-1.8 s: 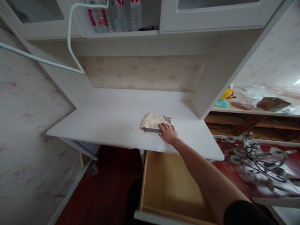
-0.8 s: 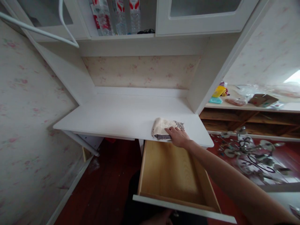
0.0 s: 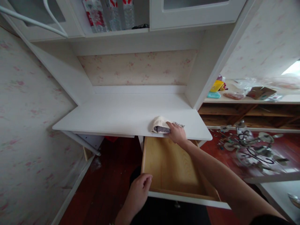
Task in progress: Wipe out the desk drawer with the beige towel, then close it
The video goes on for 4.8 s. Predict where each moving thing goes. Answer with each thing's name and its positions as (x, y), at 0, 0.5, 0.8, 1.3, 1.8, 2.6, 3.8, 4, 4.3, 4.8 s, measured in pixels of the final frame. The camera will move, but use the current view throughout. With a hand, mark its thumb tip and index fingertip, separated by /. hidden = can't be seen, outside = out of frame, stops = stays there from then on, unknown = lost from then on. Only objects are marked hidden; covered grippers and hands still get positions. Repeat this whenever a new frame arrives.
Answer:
beige patterned towel: (165, 126) (178, 154) (168, 156) (159, 148) (157, 149) (159, 178) (180, 183) (185, 182) (182, 170) (177, 147)
left hand: (150, 178)/(154, 179) (149, 177)/(151, 180) (149, 178)/(150, 183) stops
right hand: (170, 133)/(166, 124) (189, 164)/(182, 151) (174, 162)/(165, 155) (156, 151)/(149, 143) (156, 155)/(148, 149) (163, 186)/(153, 183) (188, 188)/(178, 185) (191, 192)/(183, 187) (188, 175)/(176, 166) (179, 150)/(171, 142)

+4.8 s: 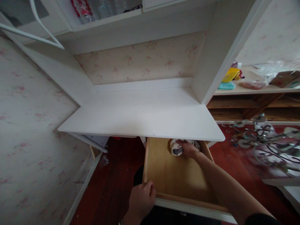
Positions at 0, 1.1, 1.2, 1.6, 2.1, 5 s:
beige patterned towel: (182, 148) (183, 151) (184, 151) (163, 150) (171, 166) (158, 185)
left hand: (151, 186)/(152, 190) (150, 187)/(151, 190) (150, 187)/(151, 190) (150, 187)/(151, 190) (150, 186)/(151, 191) (145, 182)/(148, 184)
right hand: (184, 150)/(175, 141) (191, 158)/(178, 146) (189, 160)/(178, 147) (163, 155)/(155, 147) (174, 175)/(163, 166) (164, 190)/(159, 191)

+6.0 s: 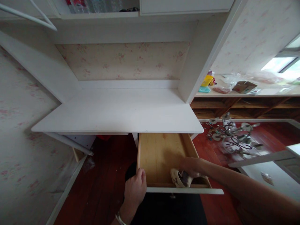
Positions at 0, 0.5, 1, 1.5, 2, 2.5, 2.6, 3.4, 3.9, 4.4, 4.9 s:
beige patterned towel: (180, 165) (194, 160) (182, 149) (173, 142) (172, 141) (170, 139) (167, 138) (151, 147) (160, 163) (230, 171) (180, 185)
wooden drawer with white front: (169, 161) (169, 160) (169, 162) (167, 162) (168, 163) (168, 163) (168, 164) (169, 164) (167, 161) (165, 158) (166, 147)
left hand: (142, 173)/(144, 175) (143, 174)/(144, 178) (144, 175)/(144, 178) (144, 174)/(144, 178) (144, 174)/(145, 178) (145, 174)/(145, 177) (145, 175)/(145, 180) (143, 177)/(144, 180) (144, 176)/(145, 179) (150, 187)/(147, 169) (148, 164)/(147, 153)

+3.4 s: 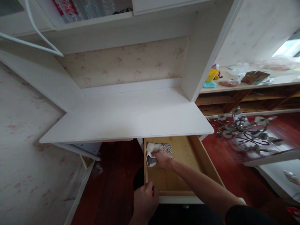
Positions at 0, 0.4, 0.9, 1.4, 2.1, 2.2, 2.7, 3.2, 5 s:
beige patterned towel: (157, 153) (169, 170) (250, 178) (192, 194) (205, 197) (201, 182) (195, 159) (190, 143) hidden
wooden drawer with white front: (178, 169) (176, 166) (174, 163) (174, 151) (170, 144) (168, 142) stops
left hand: (151, 187)/(153, 190) (152, 188)/(154, 190) (160, 199)/(155, 179) (156, 173)/(154, 161) (155, 142)/(158, 133) (155, 139)/(158, 130) (145, 129)/(144, 123) (138, 127)/(137, 122) (137, 127)/(137, 122)
right hand: (159, 166)/(154, 163) (175, 172)/(168, 171) (258, 181)/(247, 177) (206, 199)/(192, 190) (210, 192)/(198, 189) (207, 178)/(198, 175) unknown

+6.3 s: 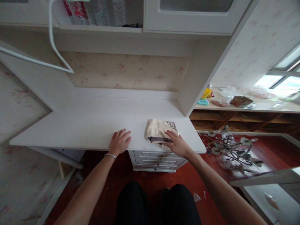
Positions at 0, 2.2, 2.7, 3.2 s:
beige patterned towel: (161, 131) (152, 129) stops

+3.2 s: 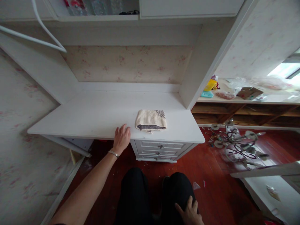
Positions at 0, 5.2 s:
right hand: (183, 214)/(178, 205) (179, 210)/(182, 203)

